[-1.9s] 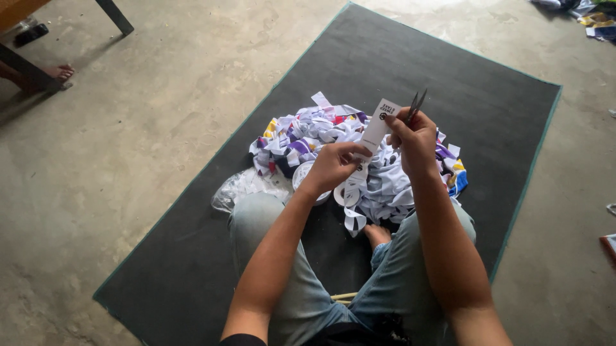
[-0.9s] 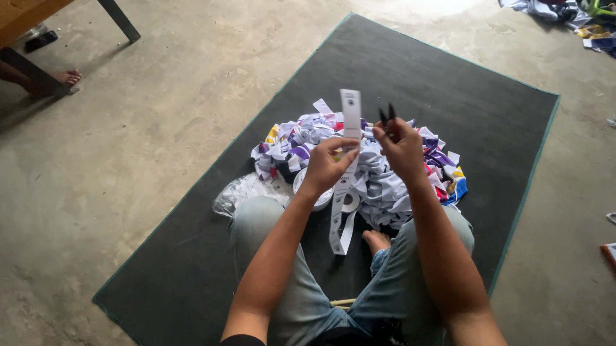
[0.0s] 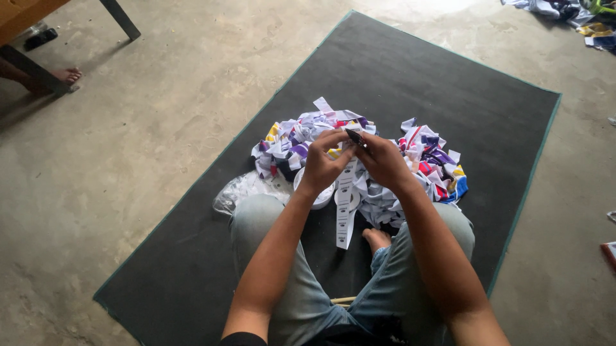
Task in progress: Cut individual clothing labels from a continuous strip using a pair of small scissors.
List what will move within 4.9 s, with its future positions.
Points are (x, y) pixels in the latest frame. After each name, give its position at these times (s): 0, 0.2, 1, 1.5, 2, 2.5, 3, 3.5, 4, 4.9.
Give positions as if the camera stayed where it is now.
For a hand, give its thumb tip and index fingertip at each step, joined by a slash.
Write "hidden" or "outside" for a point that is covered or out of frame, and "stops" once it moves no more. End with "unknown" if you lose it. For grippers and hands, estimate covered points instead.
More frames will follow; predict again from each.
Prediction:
small black thread scissors: (357, 139) (356, 140) (354, 139) (354, 139) (356, 138) (361, 135) (386, 128) (391, 136) (373, 143) (372, 145)
long white printed label strip: (345, 192) (343, 192) (344, 193) (341, 194) (339, 195) (340, 191) (350, 179) stops
left hand: (355, 148)/(358, 135) (360, 144)/(357, 137) (356, 142)/(356, 140) (354, 143)/(356, 136) (355, 144)/(356, 136) (359, 146)/(355, 130) (355, 148)/(351, 117) stops
right hand: (352, 145)/(352, 148) (352, 148)/(352, 150) (351, 152)/(353, 144) (352, 150)/(352, 142) (353, 149)/(352, 132) (355, 149)/(356, 126) (374, 131)/(380, 123) (379, 131)/(390, 139) (369, 136)/(376, 146) (371, 135)/(374, 147)

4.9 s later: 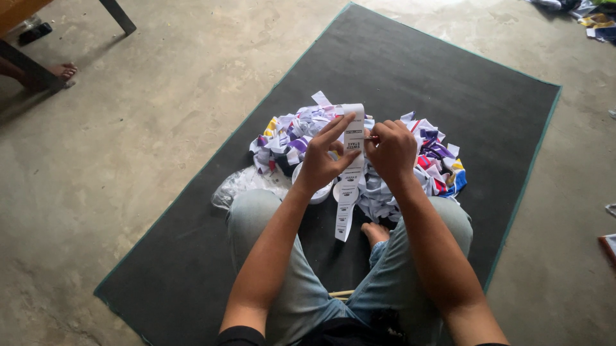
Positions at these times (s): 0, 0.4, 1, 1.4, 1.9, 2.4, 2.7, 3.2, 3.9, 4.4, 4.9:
small black thread scissors: (372, 138) (371, 138) (371, 138) (371, 138) (371, 138) (371, 138) (370, 138) (370, 139) (383, 122) stops
right hand: (370, 129)/(373, 141) (371, 130)/(373, 141) (374, 129)/(376, 142) (375, 130)/(375, 142) (375, 130)/(376, 142) (375, 129)/(376, 143) (377, 130)/(377, 144) (375, 128)/(376, 143) (363, 130)/(362, 129) (358, 135)/(358, 135) (358, 137)/(360, 131)

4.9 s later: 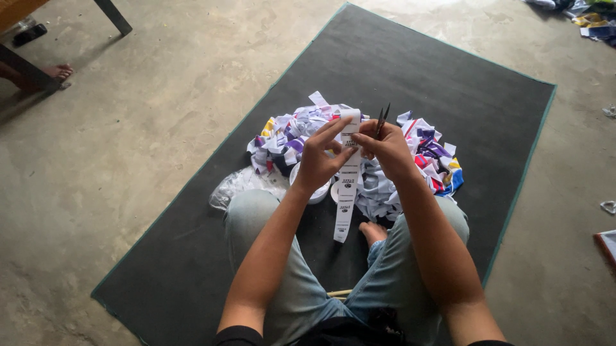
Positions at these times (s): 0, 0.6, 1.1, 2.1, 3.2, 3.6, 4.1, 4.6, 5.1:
small black thread scissors: (382, 121) (383, 121) (366, 130) (392, 129) (391, 129) (392, 132) (388, 119) (358, 91) (380, 96)
long white printed label strip: (347, 175) (346, 177) (349, 193) (358, 181) (357, 170) (359, 175) (364, 181) (341, 156) (338, 151)
single white clothing label: hidden (350, 125) (341, 123) (303, 180) (308, 179) hidden hidden hidden hidden
left hand: (353, 149)/(349, 114) (355, 148)/(351, 115) (340, 126)/(335, 109) (304, 179)/(302, 174) (328, 195)/(319, 189) (327, 196)/(316, 186) (342, 164)/(334, 160) (331, 87)/(344, 103) (346, 126)/(344, 122)
right hand: (355, 137)/(357, 130) (353, 138)/(356, 128) (342, 155)/(347, 140) (361, 143)/(369, 131) (361, 139)/(367, 127) (365, 142)/(371, 131) (368, 134)/(374, 126) (342, 103)/(346, 100) (355, 106)/(360, 102)

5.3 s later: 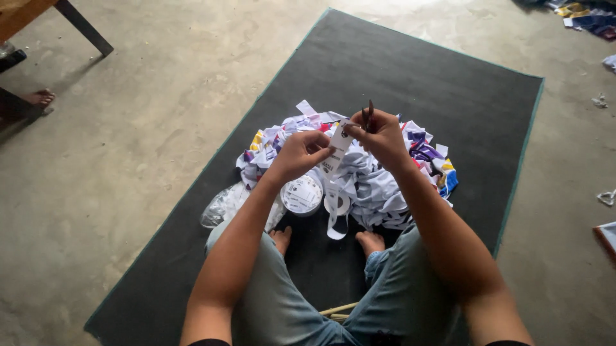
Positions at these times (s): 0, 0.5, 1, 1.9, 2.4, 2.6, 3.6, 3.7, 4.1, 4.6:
small black thread scissors: (368, 117) (383, 115) (391, 113) (382, 113) (388, 110) (389, 110) hidden hidden hidden hidden
long white printed label strip: (332, 171) (339, 166) (355, 168) (352, 168) (348, 174) (345, 176) (333, 156) (333, 156) (337, 159) (338, 160)
left hand: (334, 153)/(334, 147) (339, 156)/(342, 150) (351, 161)/(346, 134) (359, 169)/(364, 163) (353, 170)/(363, 160) (353, 168)/(363, 157) (337, 151)/(336, 107) stops
right hand: (345, 129)/(350, 124) (355, 127)/(359, 122) (364, 122)/(368, 119) (359, 127)/(363, 124) (363, 127)/(368, 123) (364, 126)/(369, 122) (357, 129)/(365, 146) (353, 135)/(361, 147) (345, 139)/(353, 152) (344, 137)/(350, 151)

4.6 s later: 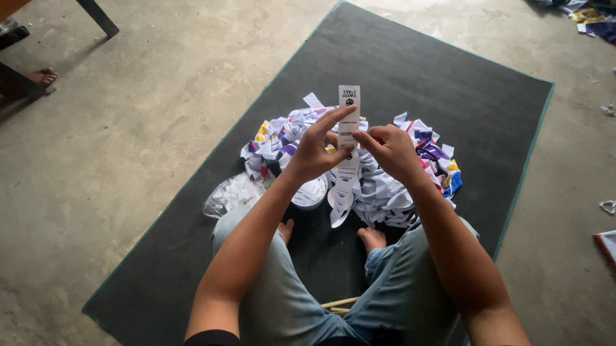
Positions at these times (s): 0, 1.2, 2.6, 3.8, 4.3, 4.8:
small black thread scissors: hidden (376, 137) hidden (382, 124) (392, 117) (397, 116)
single white clothing label: hidden hidden hidden (341, 107) (309, 100) (299, 143)
left hand: (351, 149)/(353, 104) (352, 150)/(353, 105) (355, 153)/(355, 108) (350, 139)/(346, 100) (311, 104)/(316, 113) (300, 148)/(302, 137)
right hand: (355, 134)/(360, 148) (356, 134)/(364, 150) (353, 133)/(360, 146) (357, 137)/(355, 136) (366, 129)/(364, 128) (369, 126)/(368, 126)

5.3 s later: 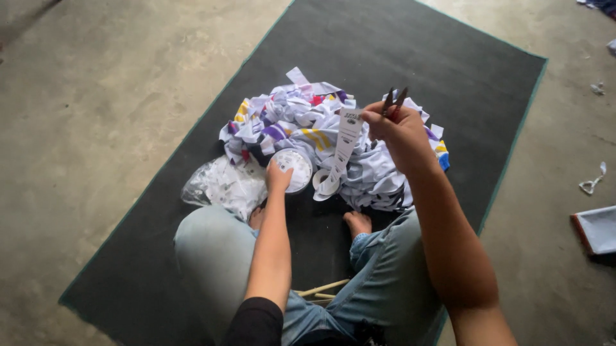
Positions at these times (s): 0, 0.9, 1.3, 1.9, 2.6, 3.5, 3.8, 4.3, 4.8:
small black thread scissors: (394, 104) (379, 105) (377, 84) (364, 99) (349, 111) stops
long white printed label strip: (343, 152) (333, 154) (325, 148) (321, 146) (321, 148) (316, 152) stops
left hand: (292, 168)/(272, 159) (345, 126)/(343, 119) (334, 115)/(336, 112) (335, 111)/(338, 108) (337, 115)/(335, 107) (335, 117)/(338, 108) stops
right hand: (363, 114)/(362, 113) (349, 112)/(348, 113) (360, 103)/(360, 93) (375, 97)/(349, 102) (345, 118)/(339, 100) (342, 122)/(338, 106) stops

